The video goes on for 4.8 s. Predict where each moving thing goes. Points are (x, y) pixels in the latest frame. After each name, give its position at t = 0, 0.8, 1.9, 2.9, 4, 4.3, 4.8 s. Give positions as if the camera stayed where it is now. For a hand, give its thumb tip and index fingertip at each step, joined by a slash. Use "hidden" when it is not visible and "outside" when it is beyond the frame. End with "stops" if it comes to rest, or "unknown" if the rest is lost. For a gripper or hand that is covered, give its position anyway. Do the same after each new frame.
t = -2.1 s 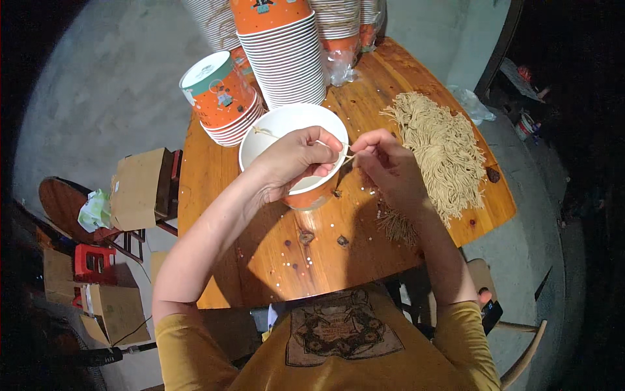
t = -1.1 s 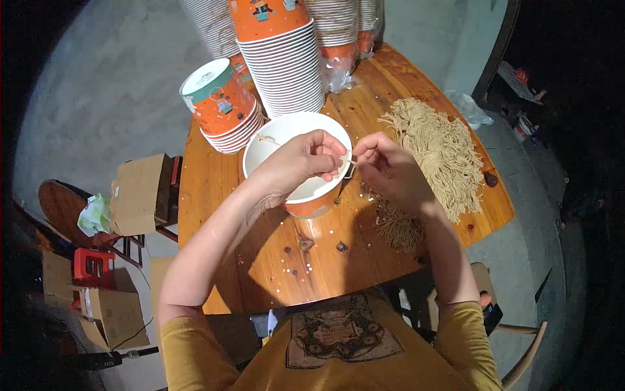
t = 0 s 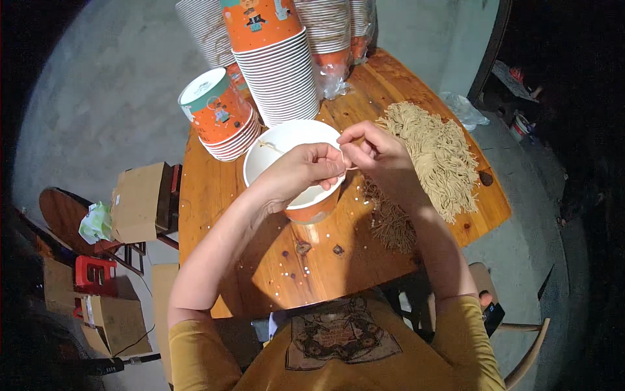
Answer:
left hand: (344, 165)/(345, 167) (343, 165)/(345, 160) (336, 168)/(332, 160) (336, 181)/(335, 160) (335, 172)/(339, 137) (334, 176)/(335, 154) (332, 178)/(328, 170)
right hand: (347, 148)/(345, 143) (341, 181)/(352, 176) (348, 169)/(348, 167) stops

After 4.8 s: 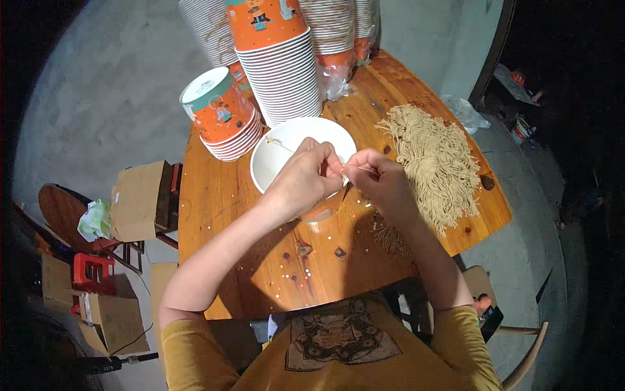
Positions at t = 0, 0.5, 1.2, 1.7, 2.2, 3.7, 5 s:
left hand: (335, 180)/(331, 172) (346, 183)/(344, 180) (337, 174)/(339, 162) (345, 171)/(341, 169) (351, 170)/(340, 174) (341, 173)/(337, 155) (348, 169)/(337, 146)

